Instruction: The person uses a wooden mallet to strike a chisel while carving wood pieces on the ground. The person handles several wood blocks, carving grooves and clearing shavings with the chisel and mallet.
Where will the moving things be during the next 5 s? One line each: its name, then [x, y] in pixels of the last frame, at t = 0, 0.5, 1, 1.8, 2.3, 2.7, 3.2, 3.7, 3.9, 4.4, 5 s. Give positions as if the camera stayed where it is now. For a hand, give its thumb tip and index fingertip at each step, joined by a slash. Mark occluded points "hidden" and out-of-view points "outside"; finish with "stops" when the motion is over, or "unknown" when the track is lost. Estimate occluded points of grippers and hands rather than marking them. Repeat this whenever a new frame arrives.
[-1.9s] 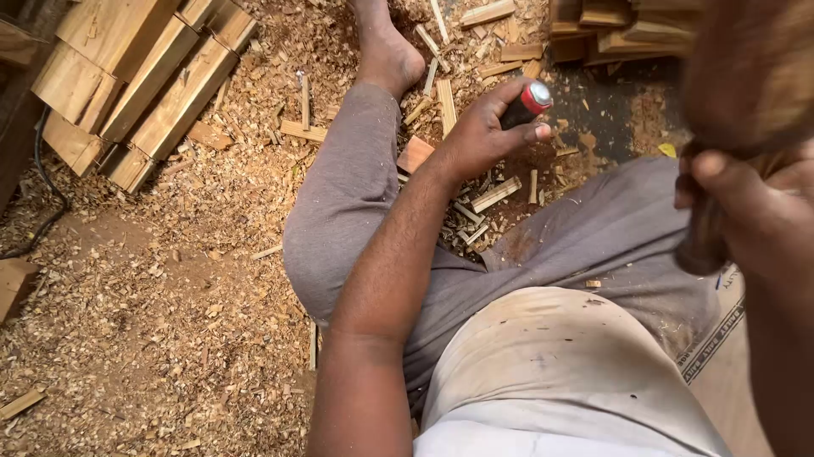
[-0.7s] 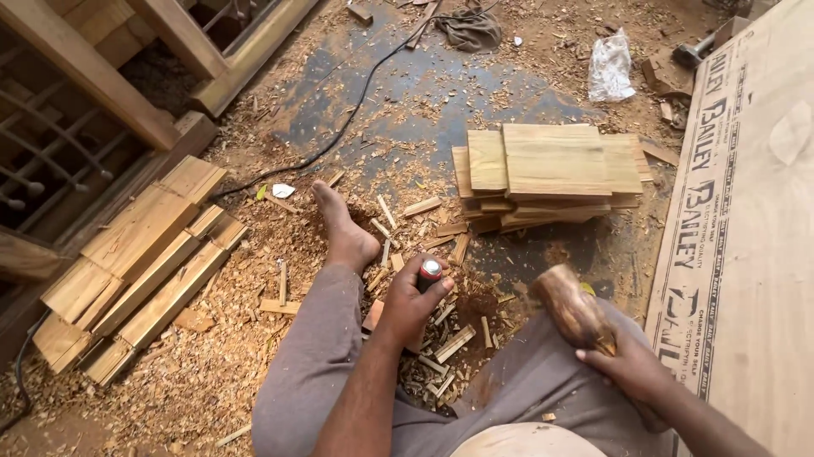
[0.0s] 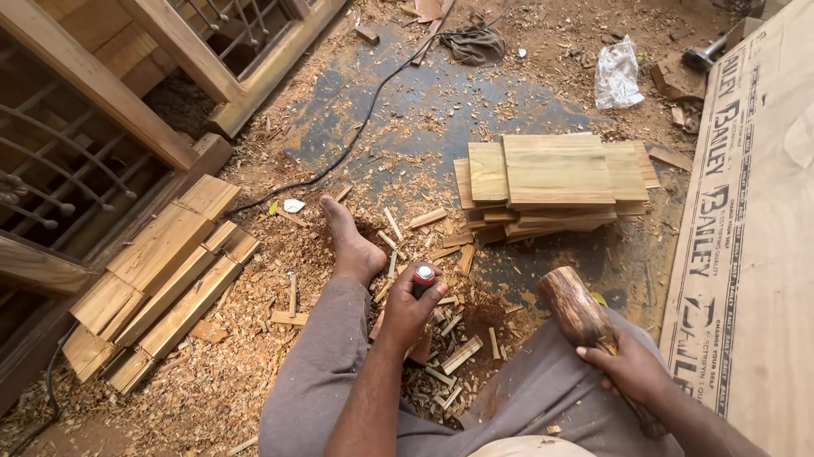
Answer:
wooden mallet: [585, 322] [583, 321] [578, 324] [586, 312] [589, 310] [548, 279] [447, 325] [487, 304] [538, 289] [513, 301] [533, 308]
chisel with black and red handle: [424, 278] [425, 277] [393, 282] [419, 302] [402, 299] [415, 317] [391, 312] [365, 308] [384, 304] [505, 336] [516, 335]
grooved wooden board: hidden hidden hidden hidden hidden hidden hidden [433, 332] [433, 332] [433, 332] [436, 349]
left hand: [445, 285]/[439, 276] [447, 284]/[440, 275] [414, 283]/[409, 274] [443, 309]/[433, 297] [434, 305]/[422, 300] [447, 315]/[441, 299] [439, 319]/[426, 293] [365, 282]/[364, 283] [404, 287]/[400, 283] [378, 240]/[364, 233] [350, 186]/[345, 198]
right hand: [581, 352]/[593, 333] [579, 350]/[593, 336] [575, 355]/[583, 332] [586, 344]/[593, 334] [590, 344]/[595, 334] [539, 340]/[540, 302] [482, 366]/[476, 281] [519, 363]/[515, 316] [539, 356]/[534, 346] [539, 359]/[528, 340] [544, 340]/[541, 340]

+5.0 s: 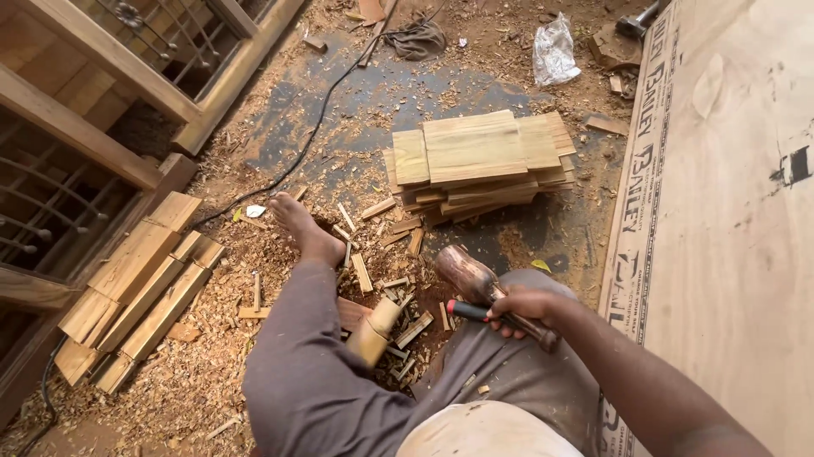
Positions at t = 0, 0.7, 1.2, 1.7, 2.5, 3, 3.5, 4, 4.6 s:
wooden mallet: [481, 283] [480, 283] [480, 281] [495, 267] [500, 274] [499, 276] [507, 277] [499, 272] [494, 259]
chisel with black and red handle: [468, 311] [471, 310] [471, 311] [487, 296] [491, 304] [492, 307] [499, 306] [494, 298] [487, 287]
grooved wooden board: [373, 333] [400, 340] [361, 319] [369, 302] [397, 321] [395, 313] [386, 319] [394, 360] [353, 320]
left hand: [288, 193]/[290, 204] [312, 190]/[304, 191] [316, 219]/[301, 210] [254, 400]/[236, 388] [384, 330]/[380, 301] [374, 310]/[360, 279] [436, 314]/[405, 281] [369, 345]/[332, 311] [394, 321]/[359, 283]
right hand: [492, 312]/[492, 312] [495, 311]/[494, 310] [496, 309]/[497, 311] [511, 297]/[511, 300] [515, 302]/[513, 303] [518, 306]/[516, 305] [526, 306]/[523, 308] [521, 296]/[514, 301] [512, 288]/[508, 293]

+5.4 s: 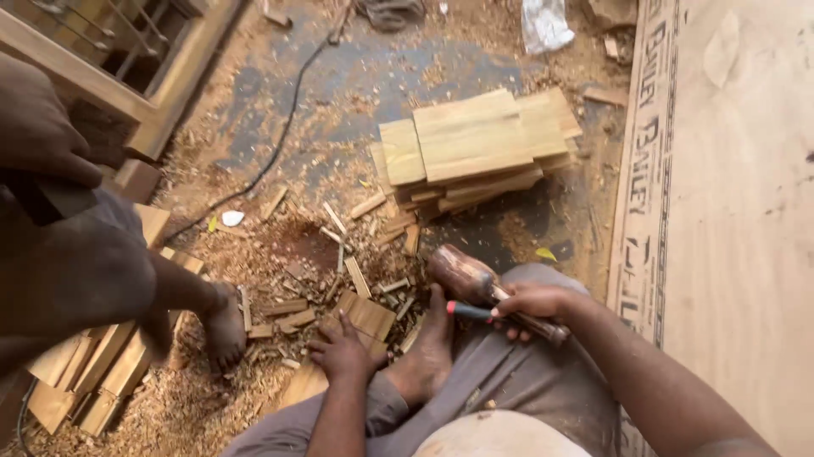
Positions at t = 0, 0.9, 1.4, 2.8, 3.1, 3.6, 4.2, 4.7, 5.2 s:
wooden mallet: [474, 282] [467, 283] [460, 293] [440, 292] [486, 282] [444, 288] [441, 287] [393, 297] [399, 292]
chisel with black and red handle: [471, 311] [384, 299] [334, 296] [335, 283] [345, 289] [348, 289] [344, 285] [350, 297] [355, 297]
grooved wooden board: [333, 353] [247, 421] stops
left hand: [389, 357]/[339, 311] [365, 285]/[373, 275] [353, 296]/[345, 279] [352, 291]/[333, 265] [361, 296]/[347, 271] [363, 297]/[351, 273] [358, 294]/[342, 272] [368, 304]/[357, 276] [371, 301]/[366, 283]
right hand: [497, 313]/[495, 312] [473, 315]/[471, 318] [464, 318]/[465, 311] [455, 333]/[453, 285] [484, 296]/[477, 296] [447, 323]/[450, 263] [453, 327]/[452, 279] [424, 329]/[425, 292] [431, 327]/[425, 292]

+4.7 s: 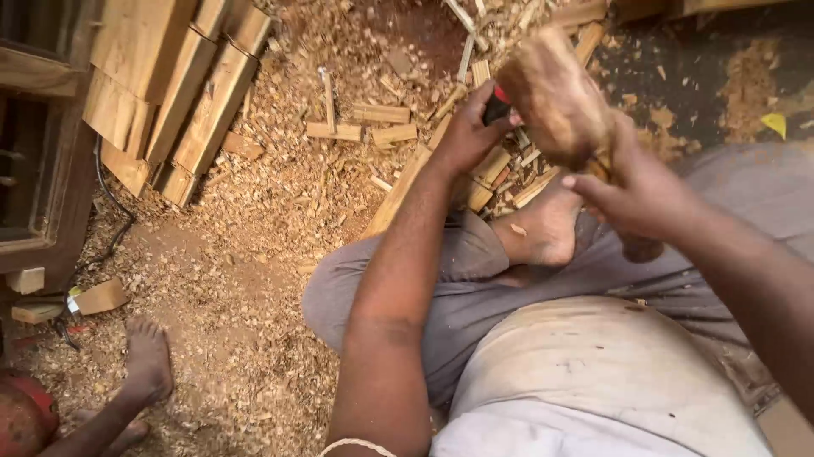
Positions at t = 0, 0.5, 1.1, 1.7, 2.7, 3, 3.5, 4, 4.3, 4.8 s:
wooden mallet: [566, 114] [576, 110] [774, 173] [618, 106] [643, 123] [758, 116] [614, 143] [713, 126] [665, 131] [616, 127]
chisel with black and red handle: [497, 104] [501, 107] [512, 113] [518, 122] [533, 140] [529, 124] [527, 126] [540, 133] [535, 127] [530, 129]
left hand: [520, 118]/[512, 80] [523, 116]/[520, 93] [533, 125]/[524, 95] [537, 137]/[532, 112] [553, 154]/[547, 124] [552, 136]/[544, 104] [549, 139]/[541, 107] [558, 150]/[549, 108] [554, 145]/[545, 108] [549, 148]/[544, 117]
right hand: [594, 164]/[612, 120] [604, 166]/[610, 120] [721, 173]/[759, 131] [607, 158]/[664, 91] [644, 196]/[668, 129] [733, 170]/[738, 146] [627, 202]/[649, 141] [654, 200]/[693, 143] [663, 199]/[699, 132] [612, 207]/[640, 137]

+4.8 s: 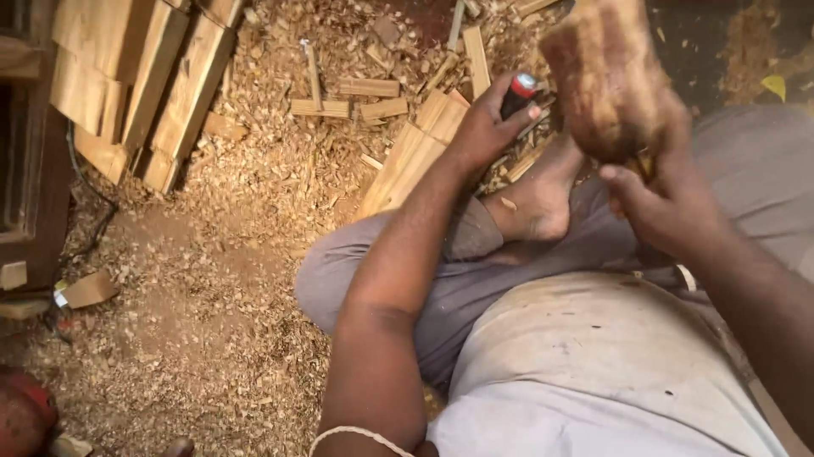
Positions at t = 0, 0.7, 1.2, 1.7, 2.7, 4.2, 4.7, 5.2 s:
wooden mallet: [608, 91] [609, 100] [640, 83] [583, 85] [627, 76] [609, 127] [595, 93] [546, 108]
chisel with black and red handle: [518, 96] [395, 98] [414, 98] [401, 98] [445, 114] [425, 123] [447, 122] [441, 127]
left hand: [537, 116]/[532, 83] [433, 90]/[411, 101] [447, 98]/[435, 91] [438, 97]/[430, 77] [475, 122]/[468, 103] [460, 120]/[449, 101] [472, 128]/[468, 109] [469, 133]/[467, 107]
right hand: [603, 177]/[633, 102] [616, 183]/[635, 112] [540, 155]/[559, 99] [575, 169]/[596, 68] [565, 172]/[567, 129] [580, 244]/[573, 204] [558, 199]/[561, 179] [575, 206]/[583, 132]

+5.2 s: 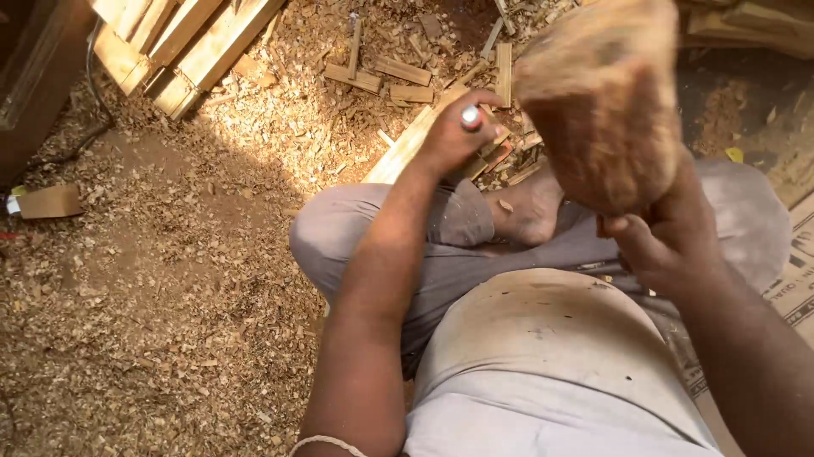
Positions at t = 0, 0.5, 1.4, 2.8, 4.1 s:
wooden mallet: [604, 114] [544, 145] [690, 199] [616, 107] [678, 128]
chisel with black and red handle: [472, 119] [472, 102] [472, 64] [549, 113] [638, 160]
grooved wooden board: [413, 150] [413, 150] [413, 150] [413, 150] [467, 113]
left hand: [497, 132]/[501, 106] [516, 147]/[514, 129] [499, 73]/[488, 56] [579, 123]/[576, 81] [446, 100]/[421, 106]
right hand: [612, 212]/[631, 145] [571, 220]/[597, 154] [681, 251]/[686, 241] [648, 176]/[681, 115] [658, 190]/[660, 181]

